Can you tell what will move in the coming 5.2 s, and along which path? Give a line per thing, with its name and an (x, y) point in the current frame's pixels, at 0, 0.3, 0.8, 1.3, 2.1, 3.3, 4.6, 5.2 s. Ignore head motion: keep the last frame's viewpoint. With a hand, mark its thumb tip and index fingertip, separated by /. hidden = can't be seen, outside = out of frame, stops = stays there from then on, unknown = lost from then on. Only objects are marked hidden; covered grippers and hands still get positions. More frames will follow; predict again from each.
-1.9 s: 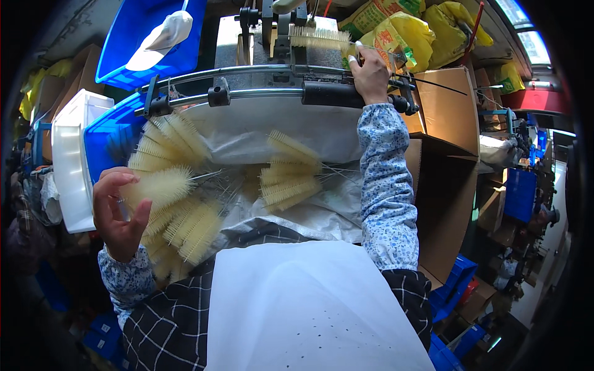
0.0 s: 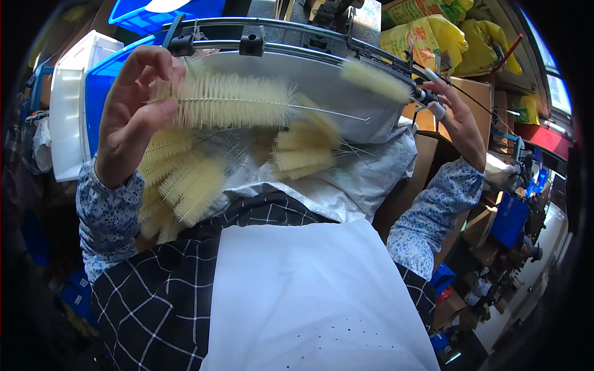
cream bottle brush with wire stem: (376, 81) (357, 102) (322, 142) stops
cream bottle brush with wire stem: (232, 100) (269, 133) (375, 27) (370, 21) (367, 17) (373, 19) (362, 12) outside
cream bottle brush with wire stem: hidden hidden (166, 147) (166, 137) (173, 132) (208, 122) stops
sliding machine carriage with black grip: hidden (385, 76) (385, 76) (385, 76) (385, 76) (373, 68) (355, 60) (315, 43)
left hand: (163, 112)/(172, 67) (241, 150)/(246, 103) (153, 165)/(150, 131) (140, 155)/(135, 129) (141, 156)/(136, 126) (446, 118)/(447, 83) (450, 113)/(438, 82) (447, 102)/(432, 71)
right hand: (432, 103)/(427, 82) (300, 125)/(293, 98) (384, 38)/(379, 23) (384, 32)/(373, 15) (378, 22)/(367, 11) (392, 51)/(411, 38) (384, 43)/(394, 31) (366, 27)/(375, 16)

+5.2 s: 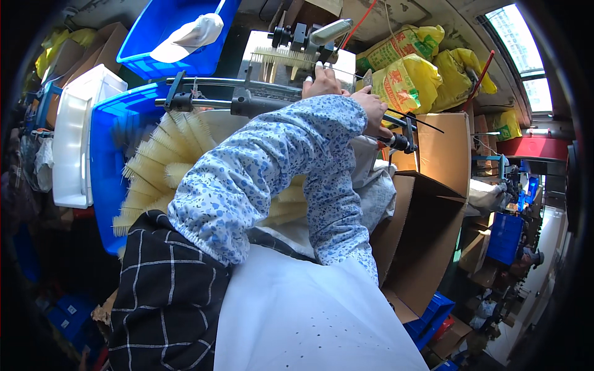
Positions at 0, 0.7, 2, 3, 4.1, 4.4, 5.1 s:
cream bottle brush with wire stem: (283, 58) (313, 71) (272, 166) stops
cream bottle brush with wire stem: (180, 174) (180, 174) (156, 173) (313, 79) (321, 73) (309, 68) (272, 59)
cream bottle brush with wire stem: hidden hidden hidden (161, 204) (149, 183) (147, 187) (165, 186)
sliding machine carriage with black grip: (263, 104) (312, 118) (317, 125) (317, 125) (321, 125) (310, 122) (267, 111)
left hand: (390, 136)/(376, 110) (405, 148)/(393, 122) (132, 180)/(134, 171) (154, 220)/(150, 197) (125, 199)/(118, 184) (122, 204)/(115, 189) (137, 201)/(131, 185)
right hand: (306, 82)/(316, 69) (338, 97)/(346, 84) (332, 165)/(331, 137) (321, 86)/(323, 78) (342, 94)/(352, 82) (332, 90)/(341, 79) (298, 80)/(306, 68)

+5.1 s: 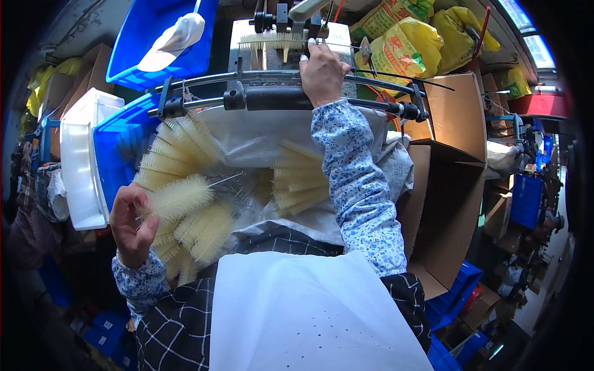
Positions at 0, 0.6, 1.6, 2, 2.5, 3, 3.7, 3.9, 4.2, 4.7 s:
cream bottle brush with wire stem: (273, 42) (341, 46) (290, 149) stops
cream bottle brush with wire stem: (179, 198) (167, 182) (332, 54) (328, 52) (328, 54) (326, 47) (336, 47) (335, 47) (323, 45) (282, 43)
cream bottle brush with wire stem: hidden hidden (188, 220) (185, 214) (163, 202) (171, 202) (174, 204) (178, 201) (175, 203) (174, 204)
sliding machine carriage with black grip: (278, 97) (355, 101) (341, 102) (341, 102) (341, 102) (341, 102) (341, 102) (343, 102) (331, 101) (287, 99)
left hand: (151, 220)/(141, 203) (129, 194)/(128, 175) (190, 232)/(179, 211) (184, 229)/(179, 212) (147, 217)/(143, 205) (156, 217)/(151, 204) (158, 219)/(155, 206) stops
right hand: (306, 59)/(312, 46) (378, 55)/(380, 48) (345, 63)/(336, 51) (338, 61)/(329, 52) (338, 61)/(330, 52) (334, 51)/(323, 43) (358, 63)/(366, 43) (361, 67)/(372, 52) (352, 64)/(358, 53) (313, 60)/(319, 49)

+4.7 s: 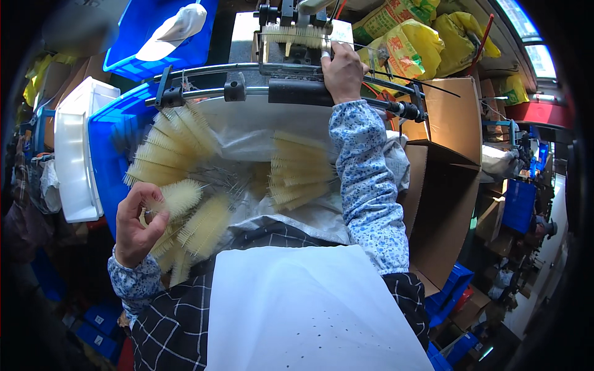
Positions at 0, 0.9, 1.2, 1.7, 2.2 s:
cream bottle brush with wire stem: (293, 35) (349, 44) (374, 60) (289, 173) (289, 173)
cream bottle brush with wire stem: (176, 198) (174, 180) (209, 182) (314, 63) (338, 49)
sliding machine carriage with black grip: (301, 92) (358, 99) (351, 100) stops
left hand: (162, 215)/(157, 199) (134, 197)/(133, 179) (167, 191)/(169, 169) (221, 231)/(211, 188) (198, 247)/(198, 212)
right hand: (326, 55)/(332, 44) (388, 55)/(390, 49) (410, 87)/(407, 80) (331, 92)/(324, 74) (354, 61)/(345, 50)

